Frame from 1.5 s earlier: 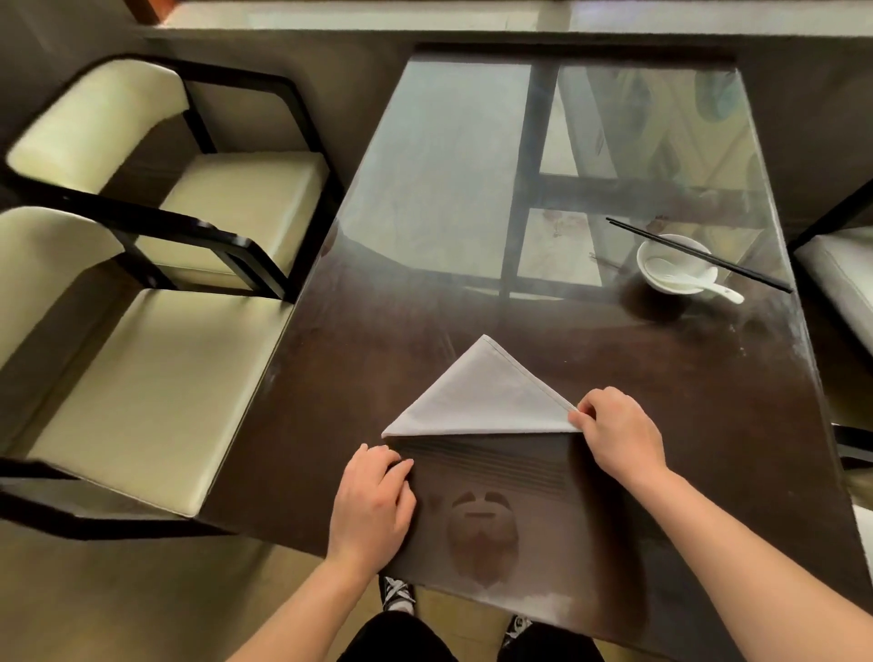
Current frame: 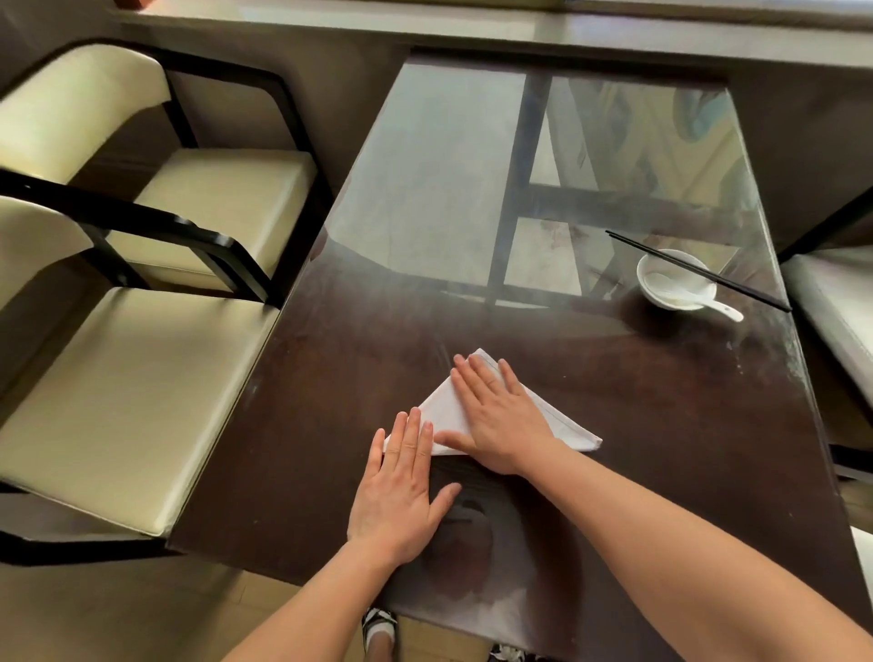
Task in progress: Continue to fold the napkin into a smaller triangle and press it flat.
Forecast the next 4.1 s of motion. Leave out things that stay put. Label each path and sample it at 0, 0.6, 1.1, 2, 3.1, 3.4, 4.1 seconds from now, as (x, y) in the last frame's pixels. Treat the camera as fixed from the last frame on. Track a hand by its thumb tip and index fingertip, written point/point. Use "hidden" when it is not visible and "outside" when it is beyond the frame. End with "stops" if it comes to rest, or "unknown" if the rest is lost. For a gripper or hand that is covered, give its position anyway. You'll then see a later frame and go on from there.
left hand: (453, 481)/(421, 427) (453, 481)/(422, 426) (462, 479)/(437, 416) (423, 487)/(383, 427) (464, 407)/(461, 361) stops
right hand: (437, 434)/(453, 369) (456, 432)/(486, 370) (535, 424)/(569, 378) (513, 430)/(544, 370) (473, 424)/(501, 368) (549, 458)/(582, 401) (557, 484)/(577, 428)

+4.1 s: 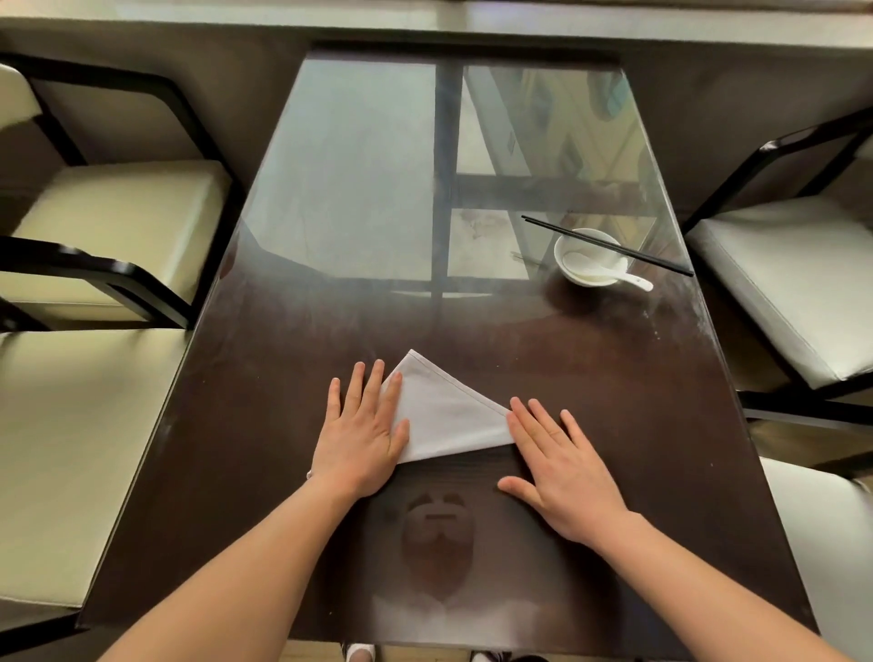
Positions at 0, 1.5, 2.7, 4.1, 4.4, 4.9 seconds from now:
white cloth napkin: (431, 415) (422, 415) (423, 422) (541, 412) (565, 407) (607, 377)
left hand: (403, 418)/(393, 370) (360, 471)/(338, 432) (336, 453)/(339, 451) (430, 406)/(432, 397) (449, 398)/(453, 390) (498, 369)/(500, 360)
right hand: (499, 476)/(514, 416) (519, 423)/(519, 403) (523, 432)/(521, 439) (651, 440)/(650, 453) (676, 438)/(676, 452) (713, 407)/(710, 414)

